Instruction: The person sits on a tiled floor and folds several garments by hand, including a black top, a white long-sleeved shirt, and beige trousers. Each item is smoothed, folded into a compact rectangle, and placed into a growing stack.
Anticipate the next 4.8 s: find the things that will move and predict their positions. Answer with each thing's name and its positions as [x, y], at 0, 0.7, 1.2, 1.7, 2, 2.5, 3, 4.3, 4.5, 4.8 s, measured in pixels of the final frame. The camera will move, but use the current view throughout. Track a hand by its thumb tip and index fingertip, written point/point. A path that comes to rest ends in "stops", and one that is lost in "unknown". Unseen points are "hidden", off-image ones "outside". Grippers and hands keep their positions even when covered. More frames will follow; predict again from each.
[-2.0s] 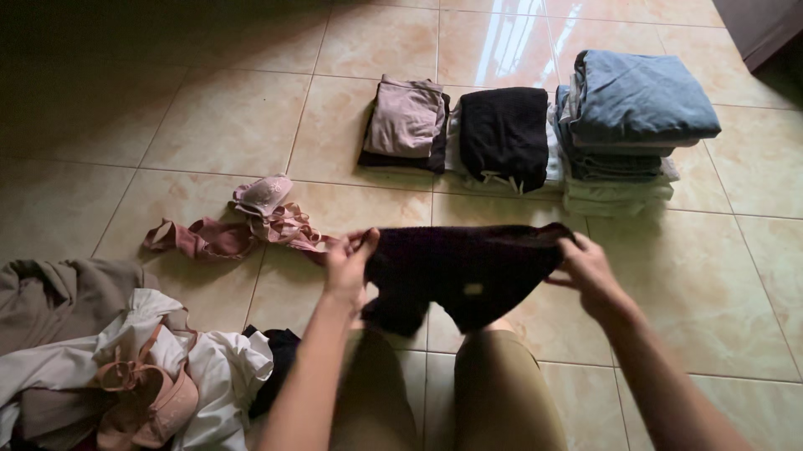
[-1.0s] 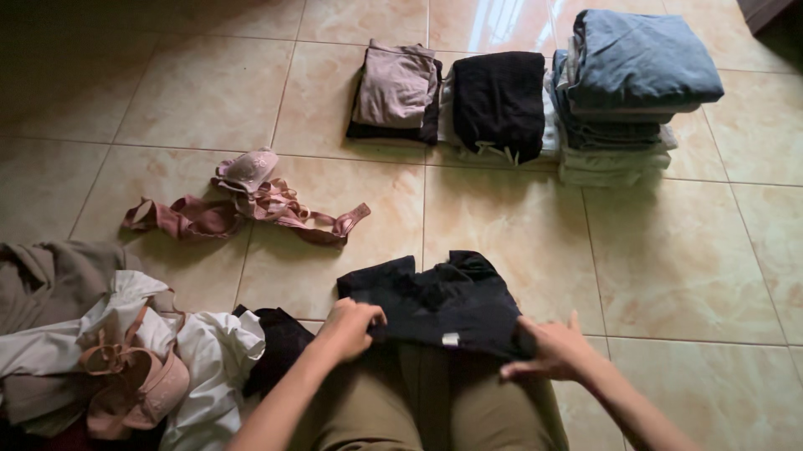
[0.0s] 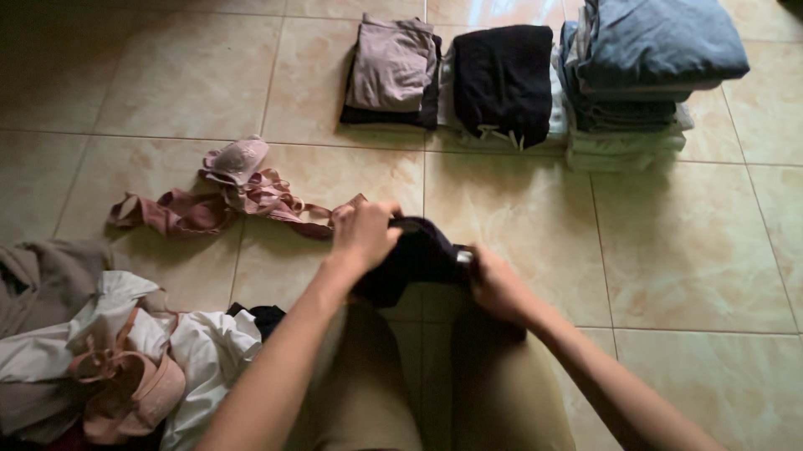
black shorts: [420, 257] [452, 176] [449, 205] [567, 212] [580, 184] [431, 222] [430, 245] [444, 252] [431, 276] [428, 315]
left hand: [400, 232]/[400, 222] [419, 172]/[433, 135] [370, 169]/[386, 162] [476, 214]/[483, 203] [499, 223]/[499, 216] [371, 278]/[371, 281] [367, 279]/[366, 281] [374, 293]/[378, 292] [344, 316]/[344, 315] [342, 367]/[338, 363]
right hand: [469, 267]/[466, 254] [485, 146]/[472, 154] [526, 199]/[522, 193] [679, 184]/[671, 164] [650, 113]/[632, 92] [475, 244]/[480, 231] [577, 370]/[571, 380] [535, 297]/[541, 304] [564, 319]/[568, 322] [571, 350]/[577, 352]

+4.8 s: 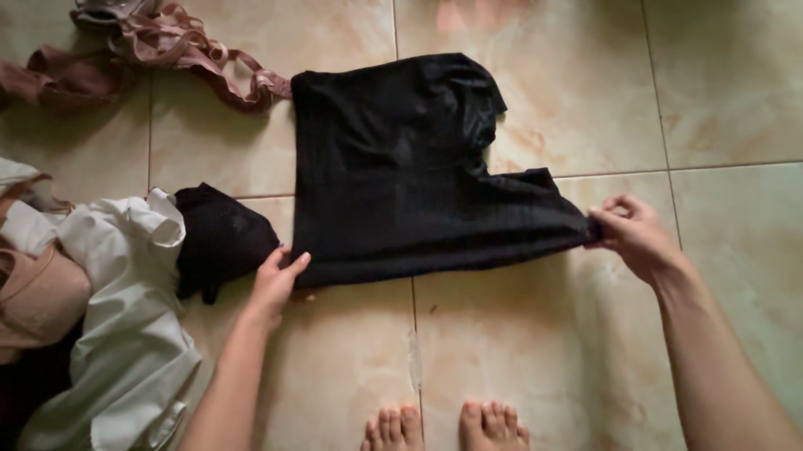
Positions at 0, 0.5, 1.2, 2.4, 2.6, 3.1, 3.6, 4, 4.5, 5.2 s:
black shorts: [408, 182] [403, 184] [407, 203] [401, 224] [406, 257] [409, 257] [409, 257] [408, 262] [415, 269] [416, 263]
left hand: [308, 253]/[305, 250] [297, 258]/[297, 252] [297, 274]/[293, 265] [298, 293]/[275, 293] [309, 335]/[286, 353] [331, 234]/[303, 232] [311, 234]/[285, 231] [309, 239]/[283, 232] [307, 242]/[284, 236] [294, 228]/[301, 223]
right hand: [594, 208]/[601, 210] [567, 248]/[567, 241] [553, 305]/[561, 289] [550, 255]/[553, 240] [576, 282]/[573, 258] [474, 202]/[485, 197] [489, 182]/[489, 175] [496, 187]/[507, 180] [544, 203]/[575, 193] [567, 179]/[573, 179]

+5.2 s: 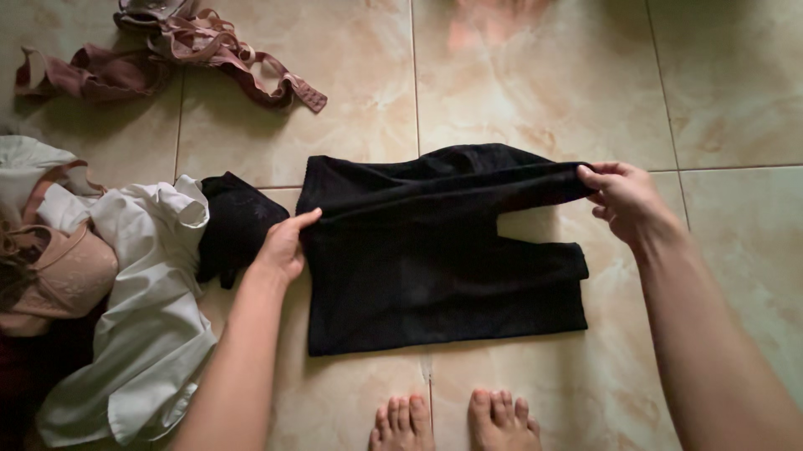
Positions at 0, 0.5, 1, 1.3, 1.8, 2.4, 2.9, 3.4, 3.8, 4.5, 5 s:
black shorts: [433, 251] [445, 258] [447, 255] [448, 248] [449, 255] [429, 213] [434, 210] [429, 203] [412, 250] [425, 220] [419, 214]
left hand: [320, 211]/[325, 208] [333, 244]/[322, 261] [346, 198]/[346, 204] [336, 196]/[336, 185] [325, 204]/[322, 190] [290, 175]/[266, 175] [341, 268]/[288, 263] [337, 278]/[300, 271] [325, 339]/[289, 343] [289, 235]/[290, 234] [326, 255]/[275, 266]
right hand: [580, 170]/[586, 171] [600, 220]/[604, 227] [537, 182]/[557, 177] [561, 177]/[575, 175] [593, 199]/[585, 191] [582, 153]/[594, 166] [538, 297]/[565, 309] [560, 271]/[568, 277] [574, 266]/[590, 258] [557, 143]/[550, 141] [524, 193]/[589, 185]

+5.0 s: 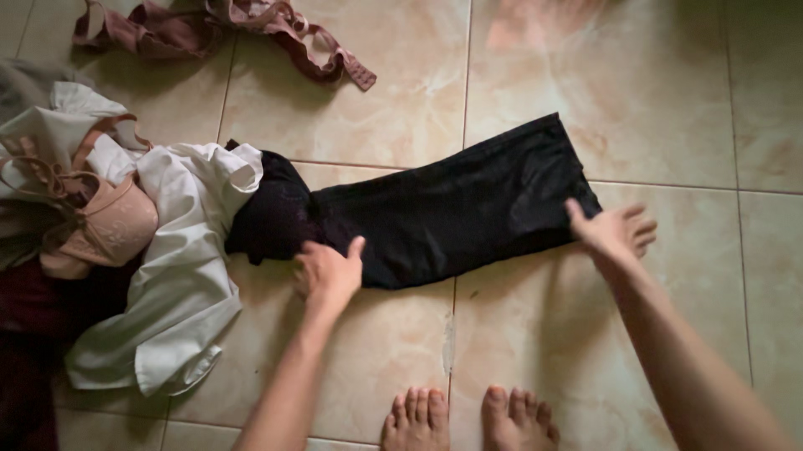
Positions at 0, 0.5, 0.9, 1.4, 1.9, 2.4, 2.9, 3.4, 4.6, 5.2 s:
black shorts: [458, 210] [508, 210] [434, 232] [430, 230] [441, 218] [511, 72] [500, 53] outside outside outside
left hand: [359, 244]/[308, 250] [406, 258]/[396, 259] [379, 236]/[383, 268] [421, 250]/[372, 257] [422, 191]/[424, 199] [542, 44]/[540, 7] [492, 4]/outside outside [369, 56]/[359, 57] [357, 49]/[353, 50]
right hand: [574, 200]/[649, 199] [644, 195]/[644, 192] [458, 263]/[449, 221] [475, 249]/[503, 238] [491, 245]/[489, 256] [528, 145]/[570, 117] [552, 1]/outside outside [432, 18]/[438, 19] [435, 36]/[438, 42]

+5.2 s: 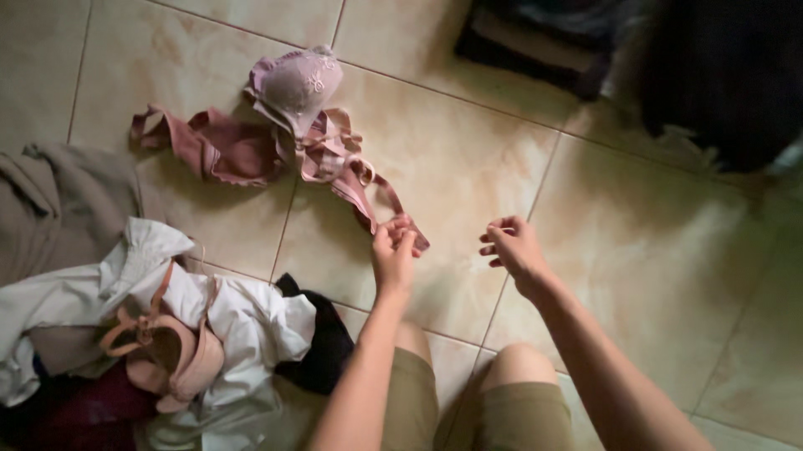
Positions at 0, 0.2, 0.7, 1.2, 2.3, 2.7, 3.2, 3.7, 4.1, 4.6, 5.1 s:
white long-sleeved shirt: [232, 332] [232, 332] [232, 332] [255, 335] [388, 342] [560, 359] outside [700, 387] [650, 336] [623, 399] outside
black bra: [320, 341] [320, 341] [320, 341] [320, 341] [320, 341] [354, 322] [403, 295] [406, 298] [290, 293] [278, 437] [278, 437]
left hand: [412, 233]/[407, 228] [413, 270]/[409, 261] [342, 354]/[320, 347] [314, 328]/[309, 325] outside [444, 418]/[438, 371] [452, 320]/[444, 308] [405, 329]/[390, 269] [256, 317]/[243, 274] outside/[579, 432] outside
right hand: [491, 233]/[493, 229] [477, 254]/[479, 252] [456, 328]/[457, 322] [429, 344]/[431, 337] [513, 387]/[491, 331] outside outside outside [753, 359]/[684, 323] outside outside/[618, 443]

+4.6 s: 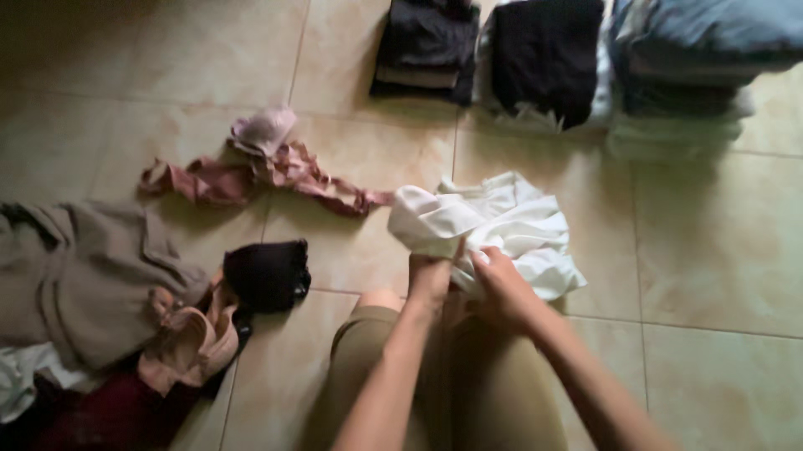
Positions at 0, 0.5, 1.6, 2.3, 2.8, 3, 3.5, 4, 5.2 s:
white long-sleeved shirt: [496, 232] [496, 294] [494, 275] [494, 322] [491, 336] [500, 336] [492, 323] [502, 347] [510, 369]
left hand: [466, 237]/[459, 227] [442, 268]/[497, 265] [359, 286]/[363, 281] [328, 321]/[297, 321] [352, 326]/[340, 293] [421, 322]/[451, 313] [467, 359]/[509, 355] [428, 376]/[470, 355] [445, 357]/[500, 358]
right hand: [470, 305]/[469, 256] [524, 311]/[525, 295] [576, 365]/[572, 360] [542, 434]/[540, 433] [632, 426]/[696, 449] [625, 422]/[642, 446] [654, 437]/[663, 437] outside outside/[509, 450]

